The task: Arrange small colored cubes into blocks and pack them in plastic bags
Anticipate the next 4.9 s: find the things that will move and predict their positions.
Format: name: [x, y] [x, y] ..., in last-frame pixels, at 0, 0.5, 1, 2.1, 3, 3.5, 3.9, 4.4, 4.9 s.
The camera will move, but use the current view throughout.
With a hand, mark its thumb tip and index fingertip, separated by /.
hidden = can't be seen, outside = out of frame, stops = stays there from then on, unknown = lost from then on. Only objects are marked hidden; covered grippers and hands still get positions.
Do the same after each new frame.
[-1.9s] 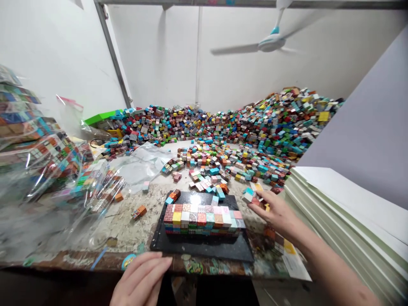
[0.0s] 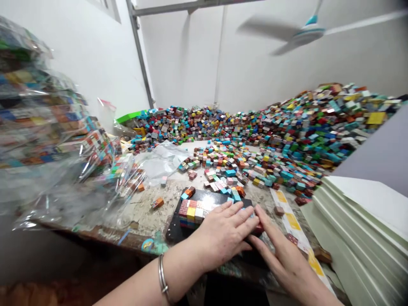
white and pink patterned cube bunch: [217, 185] [217, 185] [217, 185] [217, 185] [217, 185] [217, 185] [216, 182] [217, 171] [200, 179]
left hand: [257, 249]/[260, 219] [180, 218]/[175, 199] [192, 226]/[178, 195] [223, 232]/[217, 210] [168, 200]/[172, 190] [162, 220]/[167, 214] [163, 221]/[167, 215] [164, 210]/[165, 196] [175, 183]/[179, 175]

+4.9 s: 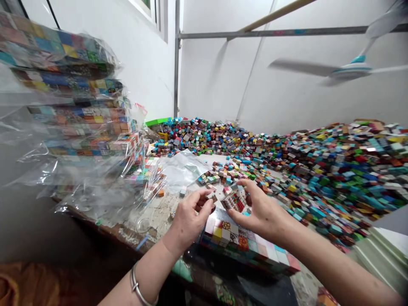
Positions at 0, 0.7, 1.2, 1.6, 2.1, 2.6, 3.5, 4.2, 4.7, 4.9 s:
white and pink patterned cube bunch: [234, 201] [238, 209] [232, 225] [231, 227] [227, 226] [228, 228] [232, 230] stops
orange, brown and white cube bunch: hidden hidden hidden hidden hidden hidden [328, 305] [263, 243] [254, 235] [254, 236]
left hand: [210, 201]/[212, 192] [232, 222]/[240, 201] [239, 243]/[237, 213] [234, 248]/[234, 217] [219, 239]/[214, 205] [224, 245]/[223, 208] [231, 245]/[241, 227] stops
right hand: [232, 207]/[236, 184] [231, 218]/[236, 188] [246, 237]/[240, 212] [244, 238]/[244, 229] [238, 236]/[236, 219] [234, 240]/[234, 216] outside/[339, 298] [257, 258]/[267, 226] [262, 248]/[253, 230] [259, 247]/[250, 230]

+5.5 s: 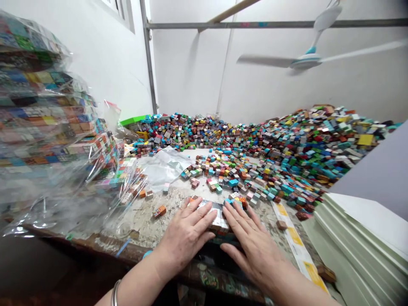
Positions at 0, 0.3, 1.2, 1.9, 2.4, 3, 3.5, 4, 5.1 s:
orange, brown and white cube bunch: [224, 213] [237, 224] stops
red cube: hidden hidden [205, 185] [277, 227] [254, 225] hidden hidden hidden hidden
green and cream cube bunch: hidden hidden [212, 183] [297, 234] [272, 226] [266, 227] [270, 228] [269, 229] [307, 266]
left hand: [213, 233]/[219, 212] [177, 221]/[177, 202] [167, 225]/[170, 214] [167, 227]/[170, 217] [246, 248]/[251, 220] [257, 256]/[259, 226] [255, 253]/[258, 226] [255, 255]/[258, 225] [265, 227]/[258, 224]
right hand: [227, 240]/[222, 208] [239, 187]/[234, 185] [209, 186]/[209, 182] [290, 242]/[283, 222] [267, 232]/[259, 218] [266, 235]/[257, 218] [279, 239]/[265, 217] [269, 239]/[260, 217] [305, 278]/[294, 248]

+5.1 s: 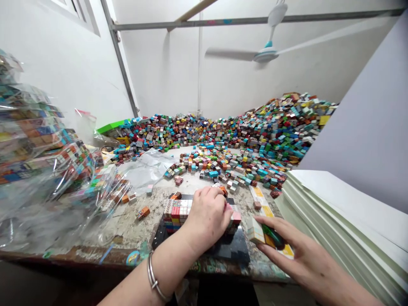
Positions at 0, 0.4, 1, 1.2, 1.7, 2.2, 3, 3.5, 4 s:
green and cream cube bunch: [266, 234] [254, 218] [229, 209] [230, 207] [234, 209] stops
pale pink cube: hidden hidden hidden hidden hidden hidden [238, 180] [241, 216] [238, 213]
left hand: [230, 208]/[226, 206] [214, 192]/[210, 177] [216, 219]/[223, 205] [215, 220]/[221, 206] [232, 228]/[234, 205] [232, 232]/[233, 205] stops
right hand: [262, 243]/[255, 221] [251, 224]/[245, 206] [232, 217]/[221, 200] [236, 212]/[232, 197] [239, 207]/[232, 202] [242, 194]/[236, 188] [238, 178]/[235, 180] [245, 221]/[241, 210] [246, 221]/[236, 212]

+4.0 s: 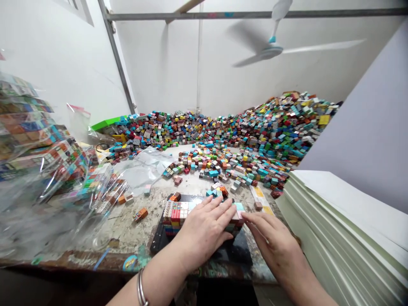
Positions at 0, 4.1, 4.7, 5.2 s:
brown dotted and pink cube pair: hidden [239, 176] [198, 189] [171, 211]
right hand: [251, 224]/[240, 215] [234, 178]/[235, 176] [195, 194]/[194, 180] [175, 219]/[171, 194]

